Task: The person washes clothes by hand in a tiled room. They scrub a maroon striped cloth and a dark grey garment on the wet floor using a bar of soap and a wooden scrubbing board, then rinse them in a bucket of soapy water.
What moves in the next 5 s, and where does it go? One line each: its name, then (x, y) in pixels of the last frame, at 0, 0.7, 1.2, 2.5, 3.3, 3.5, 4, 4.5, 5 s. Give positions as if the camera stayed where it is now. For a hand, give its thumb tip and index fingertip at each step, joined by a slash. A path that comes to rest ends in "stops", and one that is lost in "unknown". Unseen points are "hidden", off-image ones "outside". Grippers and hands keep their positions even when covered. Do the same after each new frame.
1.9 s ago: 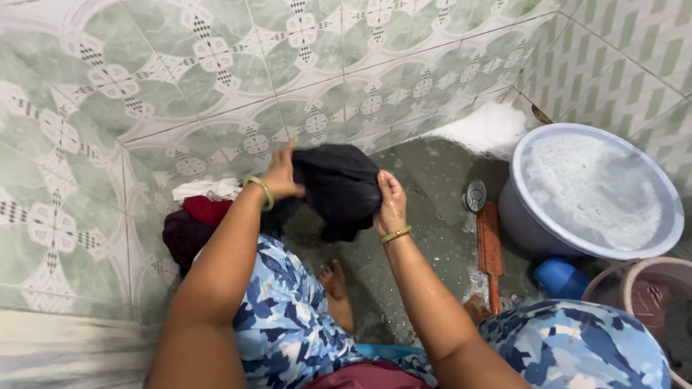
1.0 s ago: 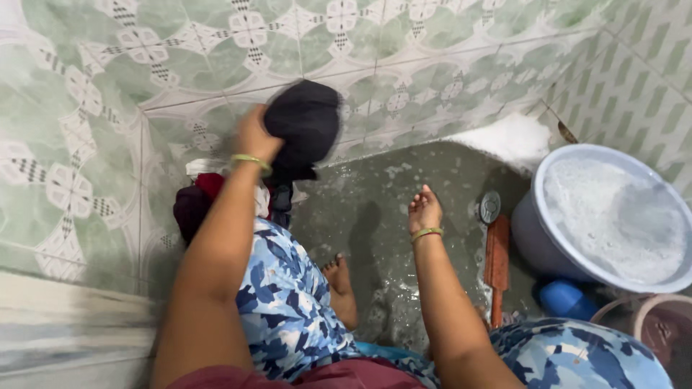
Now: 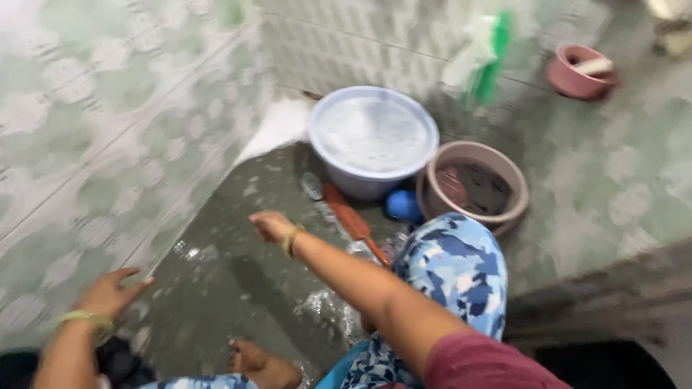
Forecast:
maroon striped cloth: (452, 186) (452, 186) (456, 169) (278, 258) (258, 249) (257, 251) (256, 260) (259, 226) (225, 246)
left hand: (148, 284)/(134, 274) (240, 201)/(227, 180) (242, 210)/(233, 193) (274, 214)/(273, 192) (235, 235)/(227, 219) (228, 230)/(220, 217) (268, 214)/(257, 186) (246, 211)/(248, 205) (159, 248)/(160, 241)
right hand: (246, 215)/(249, 217) (431, 164)/(434, 157) (448, 184)/(458, 181) (294, 192)/(279, 186) (316, 192)/(309, 192) (313, 217)/(307, 217) (271, 209)/(264, 204) (301, 149)/(288, 140) (349, 144)/(343, 128)

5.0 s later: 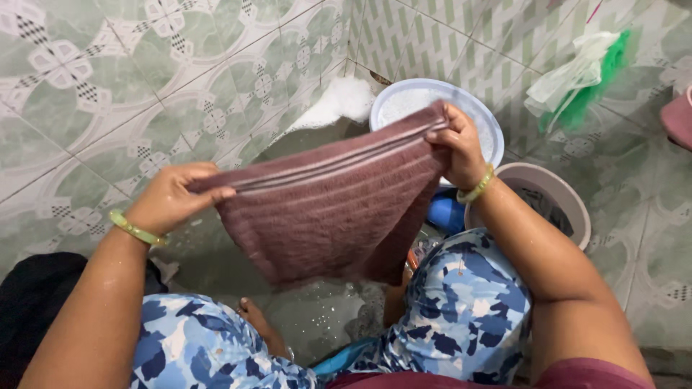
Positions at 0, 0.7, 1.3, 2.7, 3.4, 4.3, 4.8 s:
maroon striped cloth: (330, 211) (306, 145) (311, 176) (305, 184) stops
white soap bar: hidden hidden (451, 240) (451, 240) (317, 200) (295, 224) (293, 251)
left hand: (232, 195)/(231, 189) (215, 161)/(217, 156) (300, 229)/(288, 224) (309, 254)/(293, 244) (312, 258)/(301, 246) stops
right hand: (433, 139)/(431, 121) (396, 143)/(392, 137) (373, 184)/(375, 175) (432, 163)/(446, 160) (321, 208)/(323, 210) (295, 233)/(292, 220) (295, 237)/(289, 233)

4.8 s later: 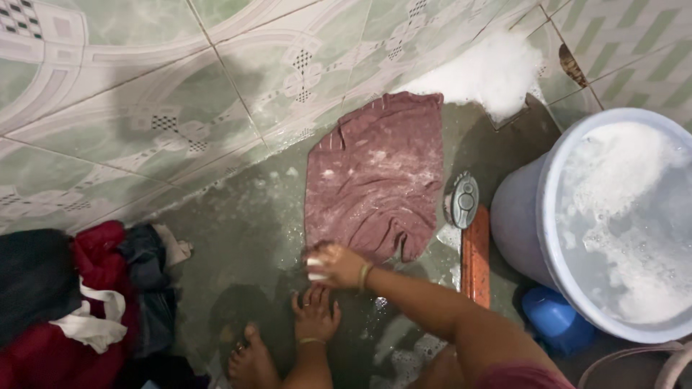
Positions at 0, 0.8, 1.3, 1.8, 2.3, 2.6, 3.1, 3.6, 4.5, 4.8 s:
white soap bar: (317, 267) (320, 234) (347, 268) (402, 229) (412, 199) (378, 209) (409, 197) (402, 192) (415, 162) (391, 240)
right hand: (327, 251)/(323, 239) (318, 248)/(317, 228) (349, 275)/(344, 256) (389, 234)/(394, 217) (395, 197)/(409, 188) (374, 226)/(380, 215) (393, 200)/(402, 194) (390, 189)/(399, 183) (401, 163)/(417, 148) (381, 242)/(392, 225)

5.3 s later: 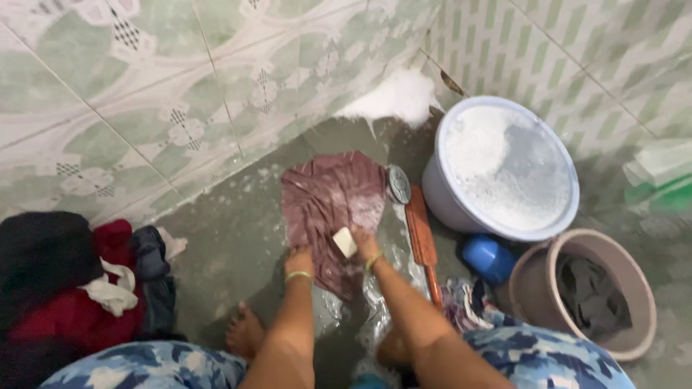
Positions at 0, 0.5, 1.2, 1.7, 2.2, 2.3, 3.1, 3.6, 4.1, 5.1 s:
maroon striped cloth: (333, 211) (323, 226) (321, 218) (322, 221) (325, 218) (322, 222) (325, 212) (325, 211) (322, 211) (323, 217)
white soap bar: (345, 242) (345, 242) (323, 213) (294, 242) (287, 234) (299, 179) (284, 233) (310, 221) (323, 226) (321, 196)
left hand: (313, 257)/(307, 247) (307, 267)/(291, 244) (308, 270)/(293, 251) (310, 278)/(291, 263) (309, 277)/(291, 265) (307, 273)/(290, 260) stops
right hand: (349, 228)/(353, 233) (477, 195)/(490, 183) (325, 208)/(326, 190) (298, 244)/(291, 234) (294, 239)/(285, 234) (298, 193)/(305, 182) (286, 232)/(283, 233) (316, 228)/(308, 220) (323, 235)/(311, 222) (329, 208)/(317, 182)

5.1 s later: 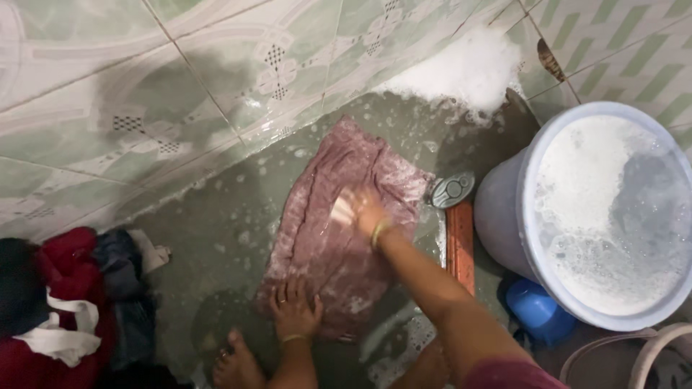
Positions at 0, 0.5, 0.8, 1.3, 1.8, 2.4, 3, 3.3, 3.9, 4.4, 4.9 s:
maroon striped cloth: (343, 227) (343, 225) (349, 214) (349, 214) (346, 222) (344, 223) (349, 227) (351, 226) (384, 157) (393, 152) (378, 185)
white soap bar: (344, 209) (333, 158) (287, 249) (304, 253) (348, 242) (457, 261) (471, 274) (478, 280) stops
grey oval scrub brush: (451, 190) (451, 190) (451, 190) (451, 190) (451, 190) (451, 190) (451, 190) (428, 257) (430, 242) (425, 244) (422, 245)
left hand: (315, 297)/(300, 277) (317, 296)/(300, 275) (319, 294)/(301, 275) (318, 295)/(302, 275) (318, 296)/(299, 273) (315, 290)/(297, 270) (317, 291)/(301, 270) (321, 293)/(304, 269) (407, 182)/(393, 148) (379, 221)/(374, 214) (341, 339)/(353, 303)
right hand: (352, 221)/(341, 188) (326, 161)/(320, 146) (292, 265)/(283, 257) (316, 264)/(307, 254) (346, 259)/(356, 241) (441, 256)/(461, 246) (429, 185)/(467, 178) (411, 252)/(440, 242) (413, 239)/(432, 230) (407, 240)/(428, 233) (407, 239)/(429, 231)

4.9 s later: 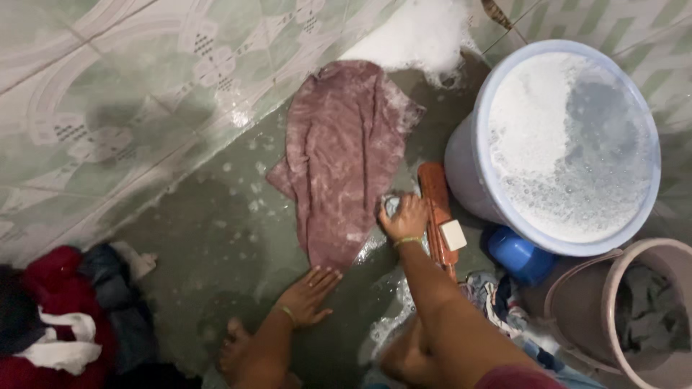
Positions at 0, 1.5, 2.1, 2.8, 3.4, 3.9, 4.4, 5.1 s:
maroon striped cloth: (344, 157) (341, 159) (342, 159) (340, 158) (341, 145) (329, 210) (326, 208) (333, 198)
grey oval scrub brush: (393, 206) (335, 132) (308, 146) (392, 182) (390, 197) (387, 168) (376, 130) (302, 257)
left hand: (331, 312)/(338, 276) (330, 327)/(339, 281) (331, 329)/(339, 284) (333, 318)/(338, 275) (337, 194)/(321, 165) (331, 302)/(325, 293) stops
right hand: (381, 206)/(400, 194) (321, 149)/(327, 122) (294, 176)/(281, 145) (382, 176)/(395, 163) (382, 202)/(396, 185) (377, 174)/(390, 154) (354, 151)/(355, 136) (303, 222)/(291, 211)

